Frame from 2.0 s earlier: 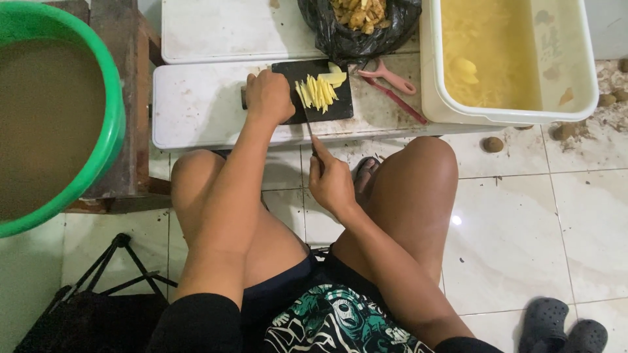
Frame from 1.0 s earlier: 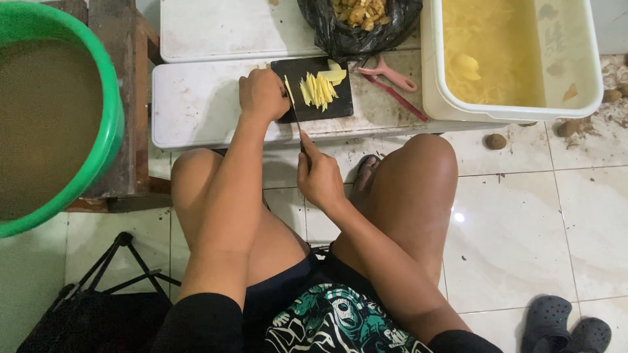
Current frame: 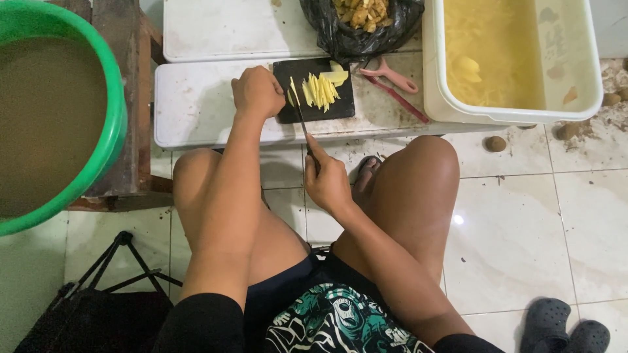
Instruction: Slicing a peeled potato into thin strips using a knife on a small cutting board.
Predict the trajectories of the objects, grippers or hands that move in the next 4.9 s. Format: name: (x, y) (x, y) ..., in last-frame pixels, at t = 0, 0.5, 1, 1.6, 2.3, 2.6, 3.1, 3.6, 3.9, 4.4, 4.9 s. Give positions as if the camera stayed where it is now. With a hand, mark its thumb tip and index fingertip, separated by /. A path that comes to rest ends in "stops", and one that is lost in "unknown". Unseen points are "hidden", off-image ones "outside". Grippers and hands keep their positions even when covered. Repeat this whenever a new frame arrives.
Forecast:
dark-bladed kitchen knife: (303, 125) (300, 125) (301, 126) (306, 129) (316, 135) (309, 134) (327, 116) (324, 121) (323, 126) (375, 94) (370, 98)
left hand: (276, 94)/(279, 97) (276, 96)/(281, 100) (281, 95)/(282, 98) (287, 99)/(284, 100) (284, 98)/(284, 97) (269, 82)/(275, 78) (298, 99)/(306, 93) (310, 108)/(311, 96) (313, 100)/(310, 98) (338, 82)/(333, 76) (336, 81)/(337, 85)
right hand: (312, 159)/(308, 137) (309, 160)/(304, 137) (311, 157)/(307, 134) (315, 162)/(311, 141) (330, 168)/(323, 144) (322, 164)/(316, 145) (333, 151)/(327, 128) (332, 152)/(323, 130) (331, 157)/(322, 136) (379, 129)/(385, 103) (375, 132)/(378, 106)

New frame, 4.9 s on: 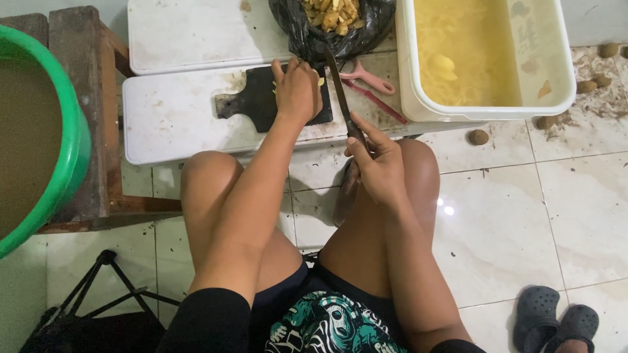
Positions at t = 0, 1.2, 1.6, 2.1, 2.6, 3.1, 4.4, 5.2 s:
dark-bladed kitchen knife: (343, 106) (286, 133) (299, 125) (286, 127) stops
pile of thin potato strips: hidden (292, 100) (302, 93) stops
half-round potato slice: (320, 81) (254, 105) (262, 105) (268, 100) (273, 104) stops
left hand: (311, 87)/(313, 90) (246, 104)/(243, 94) (252, 109)/(250, 96) (257, 98)/(257, 92) (265, 101)/(265, 109) (268, 102)/(268, 96) (263, 102)/(264, 113) (265, 105)/(266, 109)
right hand: (350, 140)/(353, 113) (295, 158)/(291, 136) (303, 150)/(299, 128) (298, 155)/(294, 133) (296, 155)/(293, 133) (294, 155)/(289, 133) (297, 164)/(294, 139) (294, 156)/(288, 135)

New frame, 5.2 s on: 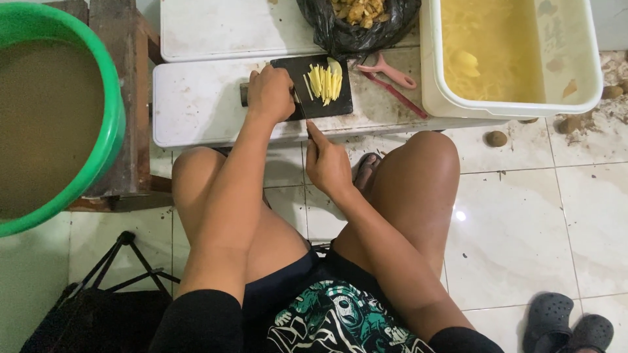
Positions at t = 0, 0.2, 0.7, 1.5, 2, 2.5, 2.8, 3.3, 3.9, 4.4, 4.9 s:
right hand: (314, 142)/(309, 122) (312, 142)/(309, 120) (319, 156)/(316, 132) (311, 146)/(308, 124) (315, 149)/(313, 125) (309, 141)/(308, 120) (316, 154)/(314, 131) (314, 146)/(309, 125) (322, 149)/(317, 127) (312, 147)/(306, 127) (320, 160)/(316, 141)

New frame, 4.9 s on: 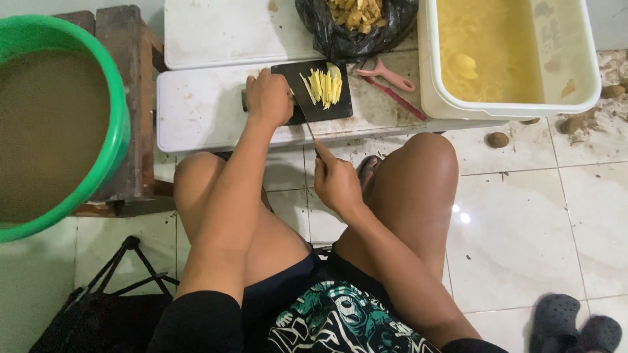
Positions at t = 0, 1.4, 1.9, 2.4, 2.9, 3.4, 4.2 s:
right hand: (321, 163)/(317, 143) (319, 159)/(314, 139) (317, 161)/(314, 141) (319, 156)/(314, 136) (313, 154)/(309, 134) (312, 154)/(307, 133) (326, 166)/(320, 145)

